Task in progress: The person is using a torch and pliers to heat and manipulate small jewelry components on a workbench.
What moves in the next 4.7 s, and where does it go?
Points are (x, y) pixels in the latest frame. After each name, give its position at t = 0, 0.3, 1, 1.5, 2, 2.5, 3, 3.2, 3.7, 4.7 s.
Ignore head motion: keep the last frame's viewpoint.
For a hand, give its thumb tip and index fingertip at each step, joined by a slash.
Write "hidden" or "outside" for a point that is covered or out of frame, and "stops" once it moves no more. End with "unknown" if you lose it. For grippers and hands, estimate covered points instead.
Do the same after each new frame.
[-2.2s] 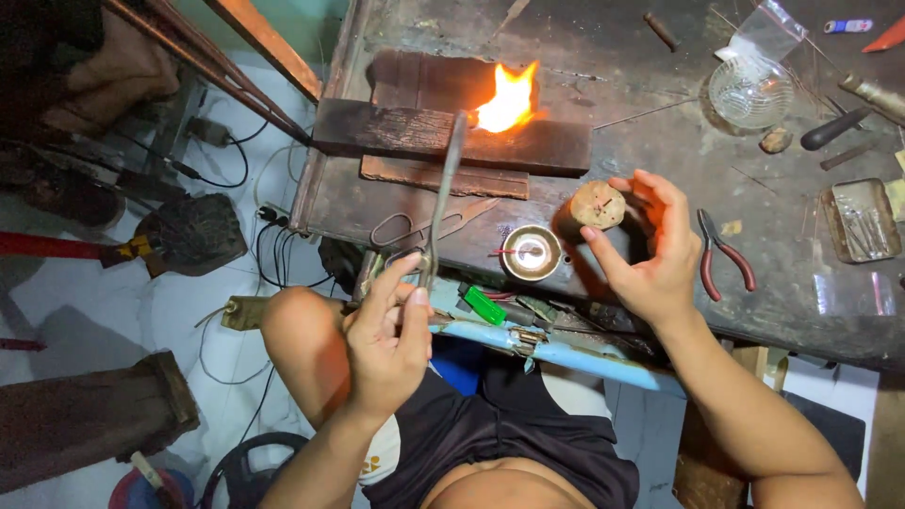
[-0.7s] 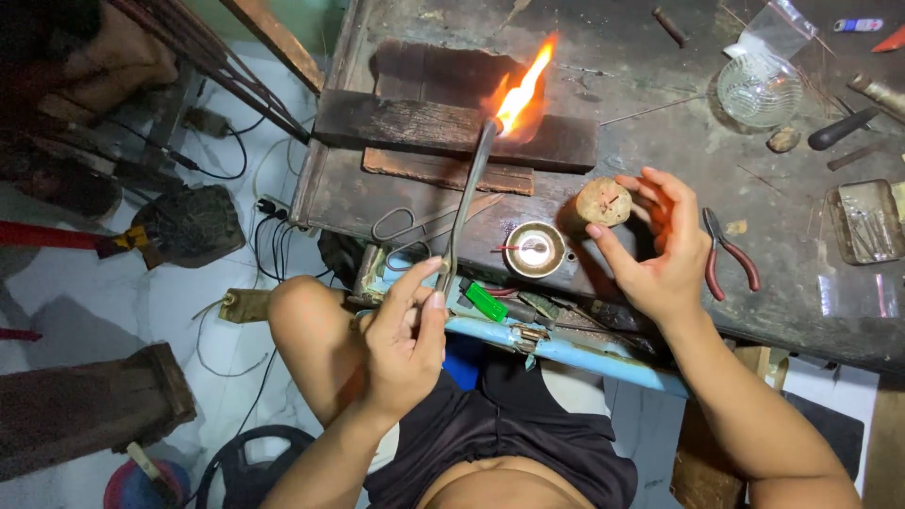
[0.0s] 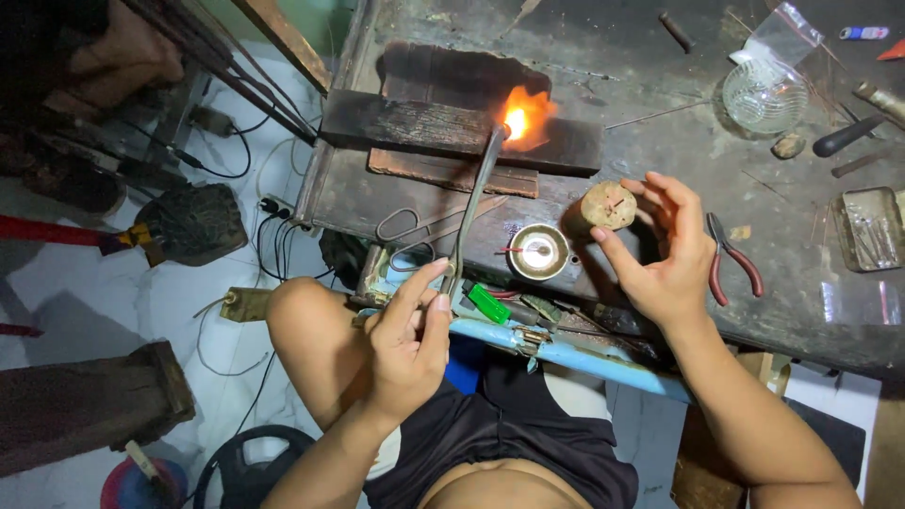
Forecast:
metal gas torch: (461, 240) (441, 236) (452, 232) (446, 249) (461, 242) (436, 238) (451, 248) (456, 247) (432, 225) (442, 249)
left hand: (434, 298)/(440, 266) (419, 297)/(423, 261) (433, 291)/(435, 257) (427, 310)/(430, 276) (439, 301)/(443, 267) (416, 302)/(419, 268) (431, 314)/(432, 282) (436, 312)/(438, 280) (411, 283)/(411, 245) (424, 318)/(425, 279)

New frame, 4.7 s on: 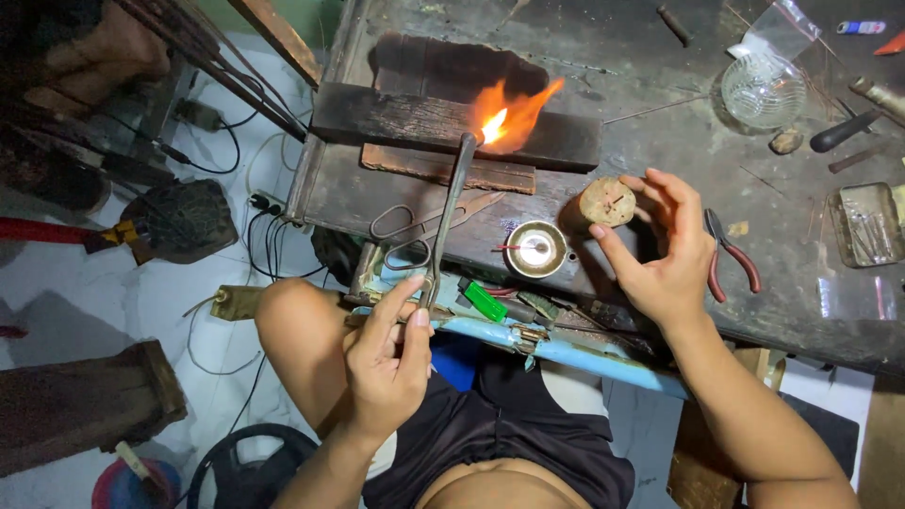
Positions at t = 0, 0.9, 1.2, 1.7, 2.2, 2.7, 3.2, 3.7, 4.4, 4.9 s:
metal gas torch: (438, 247) (445, 248) (493, 254) (399, 226) (500, 271) (407, 229) (397, 237) (407, 232) (416, 229) (522, 258)
left hand: (420, 318)/(421, 279) (424, 318)/(421, 283) (462, 318)/(472, 289) (386, 284)/(377, 245) (460, 328)/(485, 306) (391, 291)/(384, 252) (389, 292)/(377, 256) (399, 286)/(390, 251) (406, 280)/(399, 245) (486, 316)/(518, 289)

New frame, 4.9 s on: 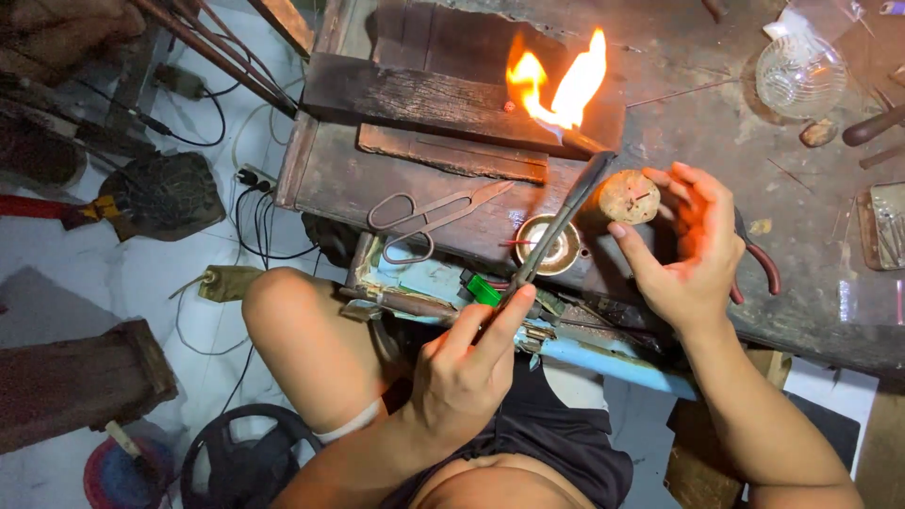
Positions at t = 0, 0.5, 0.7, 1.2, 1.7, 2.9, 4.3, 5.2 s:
metal gas torch: (534, 260) (524, 252) (519, 248) (434, 226) (431, 225) (444, 221) hidden hidden
light blue tool drawer: (537, 318) (537, 318) (537, 318) (537, 318) (537, 318) (537, 318) (525, 316) (527, 336)
left hand: (493, 320)/(530, 295) (497, 313)/(525, 282) (493, 308)/(520, 277) (428, 284)/(418, 250) (423, 281)/(416, 243) (432, 275)/(428, 236) (267, 82)/(274, 89) (274, 148)/(263, 134)
right hand: (615, 226)/(676, 172) (614, 225)/(675, 171) (614, 225)/(677, 171) (615, 226)/(676, 171) (616, 225)/(675, 172) (616, 227)/(676, 173) (552, 386)/(547, 348) (497, 406)/(511, 385)

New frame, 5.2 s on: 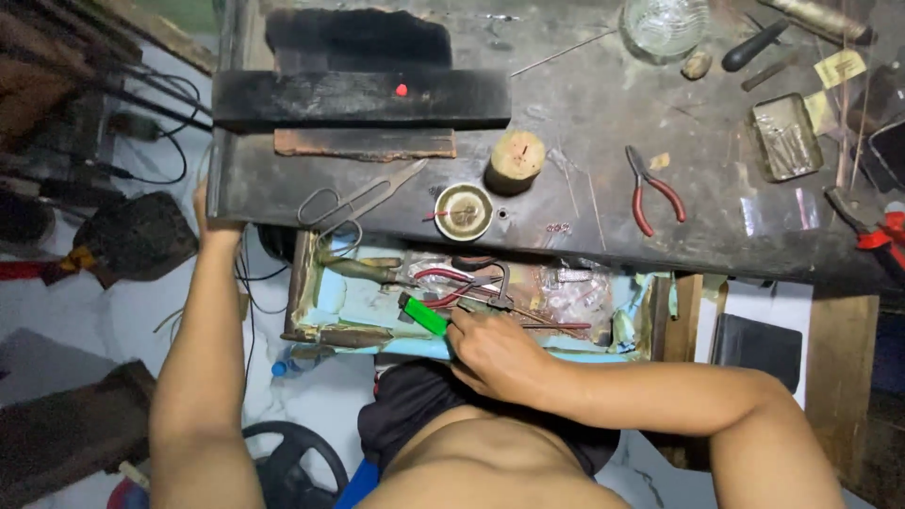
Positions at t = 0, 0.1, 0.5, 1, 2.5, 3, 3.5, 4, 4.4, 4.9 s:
small metal bead: (402, 89) (402, 89) (402, 89) (402, 89) (402, 89) (402, 85) outside hidden hidden hidden
metal tweezers: hidden hidden hidden hidden (394, 154) (378, 90) outside outside (418, 276) (433, 300)
left hand: (214, 164)/(203, 154) (190, 190)/(179, 179) (144, 279)/(124, 250) (418, 297)/(427, 290) (374, 165)/(387, 160) (360, 91)/(367, 91) outside outside (417, 302)/(427, 291) (424, 306)/(428, 292)
right hand: (453, 365)/(463, 344) (456, 374)/(465, 351) (486, 306)/(484, 294) (496, 301)/(495, 290) (532, 271)/(530, 249) (528, 271)/(527, 252) (492, 329)/(494, 314) (496, 330)/(498, 315) (623, 207)/(620, 209) (577, 195)/(585, 176)

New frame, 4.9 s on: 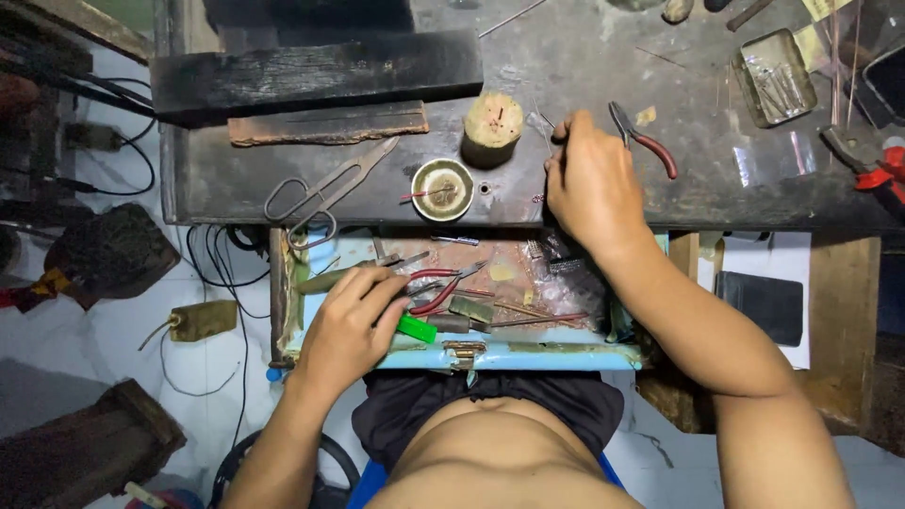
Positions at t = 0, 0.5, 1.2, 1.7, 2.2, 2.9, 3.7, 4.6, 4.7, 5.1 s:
metal tweezers: (416, 290) (415, 289) (415, 289) (370, 310) stops
thin copper wire: hidden hidden hidden hidden hidden (584, 256) (619, 194) (524, 234) (522, 238) (539, 259)
dark metal pin vise: hidden hidden hidden hidden hidden hidden (507, 227) (481, 235) (480, 237) (485, 252)
left hand: (407, 297)/(409, 281) (460, 331)/(454, 327) (404, 293)/(404, 284) (476, 355)/(458, 352) (456, 383)/(458, 377) (487, 259)/(493, 261) (502, 235)/(520, 223) (482, 243)/(488, 211) (482, 243)/(488, 211) (487, 255)/(498, 246)
right hand: (558, 165)/(565, 143) (557, 175)/(560, 152) (632, 184)/(640, 184) (615, 243)/(620, 223) (588, 269)/(585, 274) (564, 195)/(543, 197) (554, 188)/(563, 182) (504, 240)/(527, 248) (504, 240)/(528, 248) (490, 253)/(500, 246)

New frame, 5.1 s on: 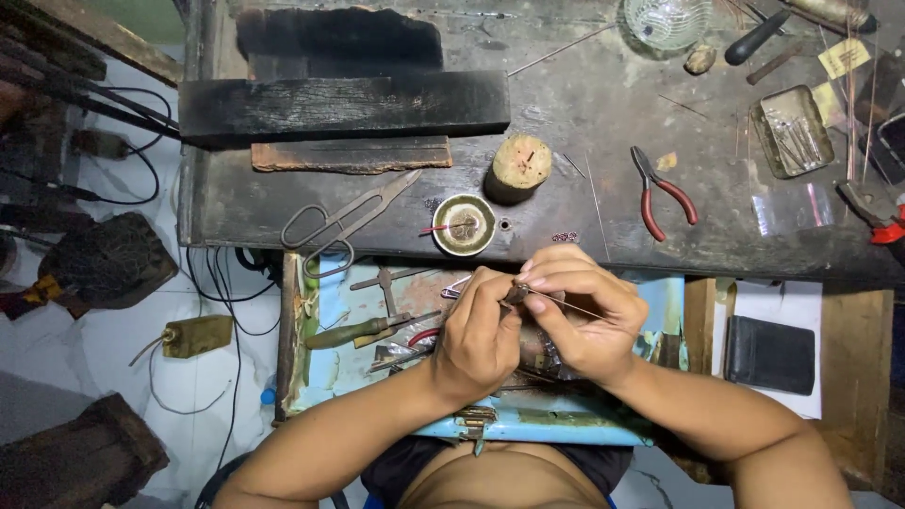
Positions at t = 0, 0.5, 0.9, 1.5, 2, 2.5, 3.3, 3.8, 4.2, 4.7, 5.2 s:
thin copper wire: (571, 305) (585, 326) (587, 334) (586, 355) (581, 378) (589, 379) (585, 394) (585, 391) (599, 323) (580, 321) (601, 340)
dark metal pin vise: (513, 294) (517, 306) (517, 314) (515, 331) (514, 369) (517, 392) (514, 399) (513, 393) (514, 316) (511, 318) (514, 327)
left hand: (515, 297)/(527, 288) (509, 297)/(529, 293) (512, 299)/(526, 300) (530, 318)/(530, 311) (551, 373)/(528, 359) (524, 403)/(531, 390) (496, 406)/(511, 388) (517, 398)/(510, 381) (534, 328)/(540, 330) (534, 321)/(540, 317) (537, 338)/(543, 326)
right hand: (519, 296)/(530, 289) (523, 309)/(529, 307) (524, 314)/(530, 314) (523, 334)/(526, 334) (522, 380)/(527, 357) (519, 407)/(514, 361) (523, 411)/(526, 409) (516, 403)/(524, 405) (544, 319)/(555, 323) (532, 321)/(546, 311) (528, 335)/(541, 336)

